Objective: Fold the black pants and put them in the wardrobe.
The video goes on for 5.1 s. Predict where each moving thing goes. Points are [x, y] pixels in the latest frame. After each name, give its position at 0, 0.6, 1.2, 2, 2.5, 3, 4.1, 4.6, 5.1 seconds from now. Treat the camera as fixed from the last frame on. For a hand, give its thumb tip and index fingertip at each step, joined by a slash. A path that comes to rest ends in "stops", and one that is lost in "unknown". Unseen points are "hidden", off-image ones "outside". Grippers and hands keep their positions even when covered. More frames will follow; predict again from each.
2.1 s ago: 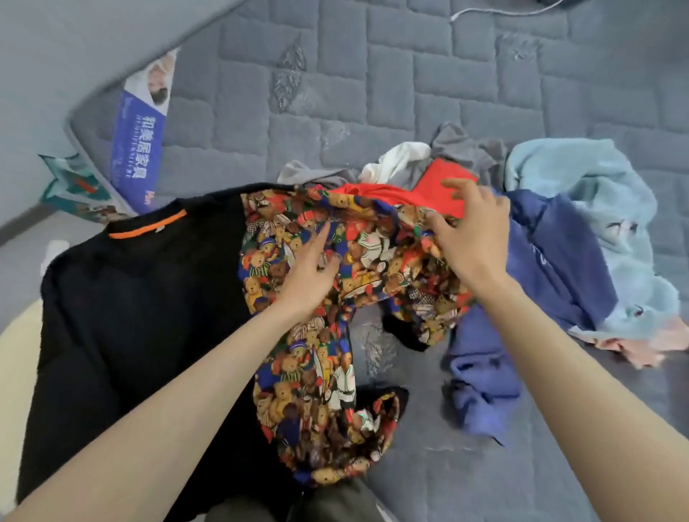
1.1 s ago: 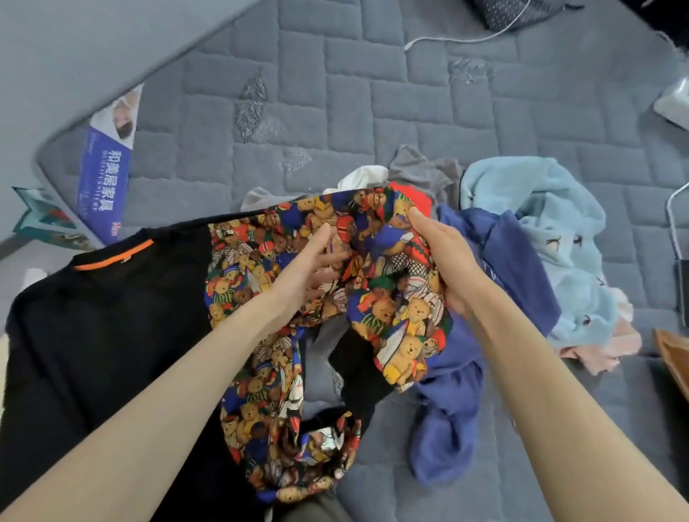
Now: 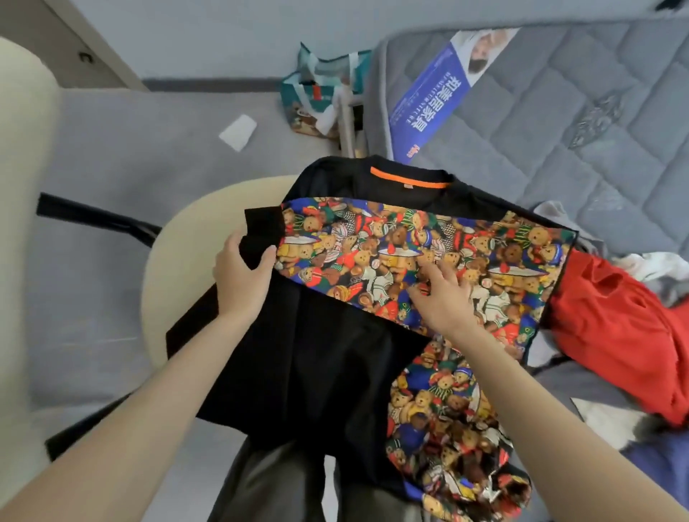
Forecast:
black sweatshirt with teddy bear print: [361, 328] [350, 360] [323, 376] [308, 345] [314, 329] [372, 330] [381, 321] [376, 314] [400, 244]
left hand: [272, 245]/[238, 227] [255, 372]/[246, 375] [172, 342]/[178, 327] [71, 194]/[100, 201] [199, 175]/[216, 160] [347, 276]/[357, 235] [335, 255]/[331, 197] [336, 235]/[319, 166] [327, 120]/[312, 112]
right hand: [410, 286]/[419, 257] [342, 306]/[336, 282] [306, 314]/[299, 297] [216, 318]/[192, 261] [357, 195]/[367, 208] [461, 275]/[482, 236] [449, 274]/[443, 244] [443, 255]/[459, 220] [512, 123]/[510, 108]

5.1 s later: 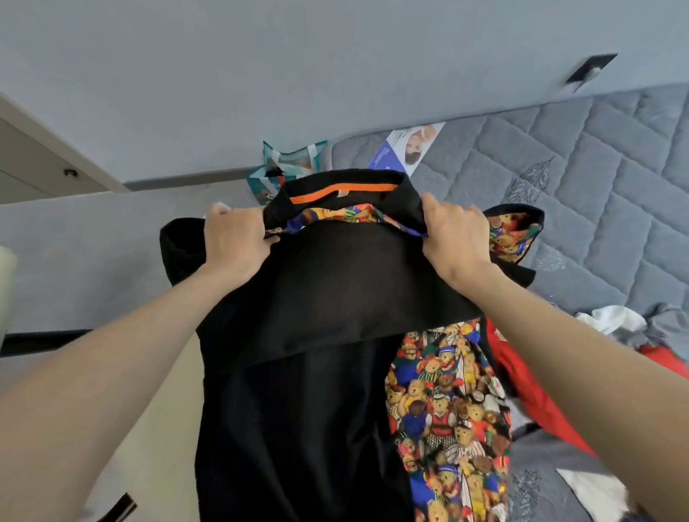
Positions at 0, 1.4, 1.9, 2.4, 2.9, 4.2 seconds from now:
black sweatshirt with teddy bear print: [350, 344] [351, 438] [349, 432] [362, 423] [358, 429] [341, 381]
left hand: [273, 235]/[256, 236] [327, 370]/[315, 334] [398, 354]/[373, 317] [357, 349]/[344, 322] [227, 331]/[222, 353] [246, 299]/[241, 284]
right hand: [435, 224]/[429, 215] [384, 384]/[379, 344] [465, 320]/[478, 320] [480, 334]/[489, 322] [301, 381]/[298, 336] [435, 293]/[425, 266]

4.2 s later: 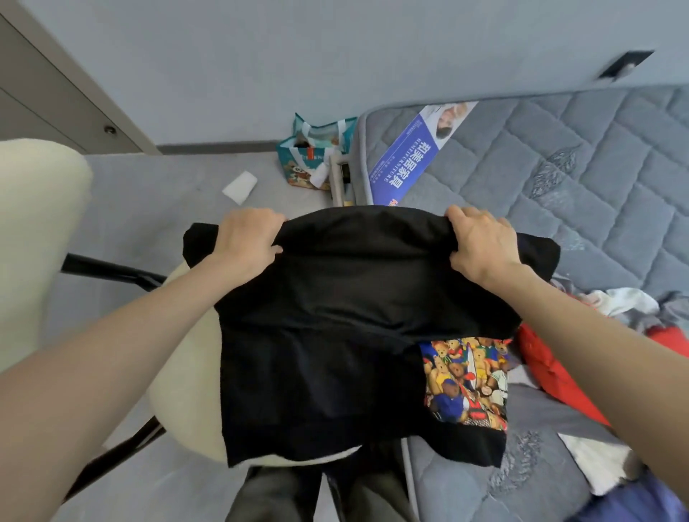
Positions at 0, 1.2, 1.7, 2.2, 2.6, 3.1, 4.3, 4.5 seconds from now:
black sweatshirt with teddy bear print: [366, 323] [360, 389] [354, 379] stops
left hand: [283, 240]/[280, 226] [329, 384]/[332, 357] [339, 351]/[326, 319] [362, 345]/[359, 316] [356, 339]/[349, 310] [374, 363]/[371, 329] [305, 363]/[303, 331] [308, 365]/[304, 331]
right hand: [461, 249]/[454, 223] [402, 379]/[403, 347] [453, 358]/[463, 327] [480, 329]/[490, 338] [528, 343]/[528, 361] [519, 384]/[530, 363] [334, 360]/[333, 327] [400, 352]/[409, 321]

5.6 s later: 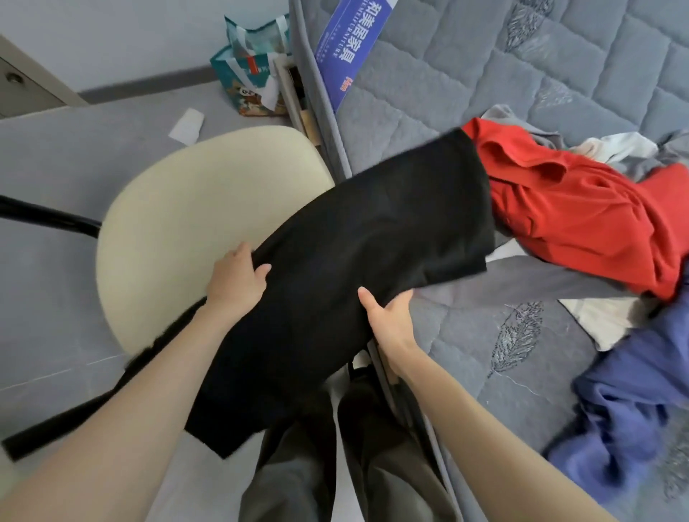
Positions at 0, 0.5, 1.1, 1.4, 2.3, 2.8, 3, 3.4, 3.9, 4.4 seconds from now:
black sweatshirt with teddy bear print: [328, 285] [279, 284] [278, 286] [250, 274] [239, 239] [270, 253] [273, 253] [252, 207] [263, 220] [259, 219]
left hand: [266, 261]/[251, 251] [244, 295]/[236, 303] [209, 228]/[211, 249] [127, 188]/[166, 209] [115, 174]/[180, 230] [241, 261]/[188, 238] [225, 256]/[221, 270] [166, 161]/[166, 169] [229, 202]/[206, 172] [226, 213]/[189, 194]
right hand: [361, 287]/[395, 278] [300, 277]/[332, 273] [268, 197]/[288, 213] [251, 145]/[279, 176] [267, 188]/[310, 213] [298, 230]/[336, 209] [303, 233]/[340, 226] [276, 136]/[300, 136] [260, 178]/[245, 147] [272, 188]/[297, 136]

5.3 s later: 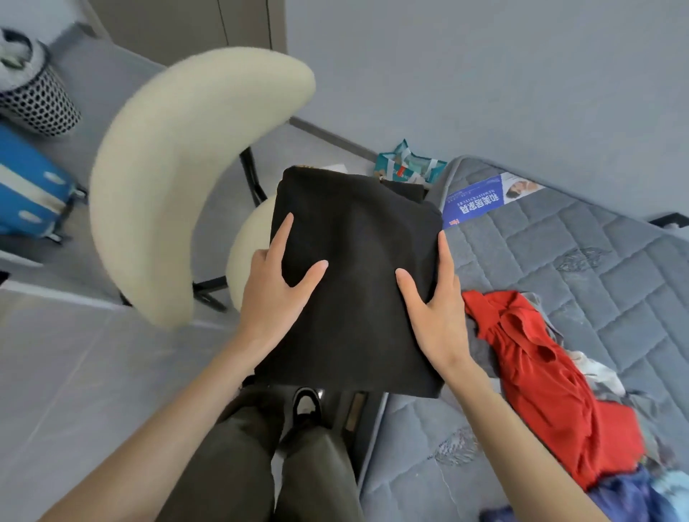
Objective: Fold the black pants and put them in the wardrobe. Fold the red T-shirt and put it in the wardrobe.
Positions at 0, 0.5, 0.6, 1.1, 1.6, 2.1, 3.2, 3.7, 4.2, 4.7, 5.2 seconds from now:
black sweatshirt with teddy bear print: [355, 285] outside outside hidden hidden hidden hidden hidden hidden hidden hidden
right hand: [399, 271]/[444, 231] [26, 307]/[158, 80] unknown

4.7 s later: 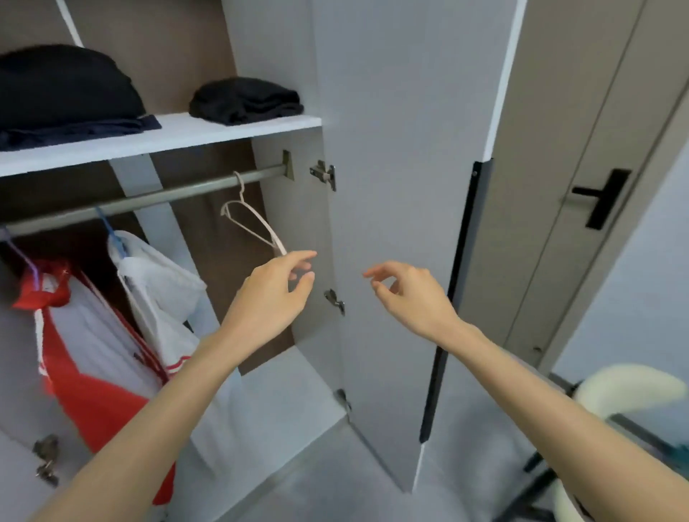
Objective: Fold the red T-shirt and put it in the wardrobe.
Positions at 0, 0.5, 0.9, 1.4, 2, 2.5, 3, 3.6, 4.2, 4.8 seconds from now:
left hand: [310, 271]/[318, 251] [610, 497]/[623, 471] outside outside outside outside outside outside outside outside
right hand: [374, 281]/[363, 276] outside outside outside outside outside outside outside outside unknown

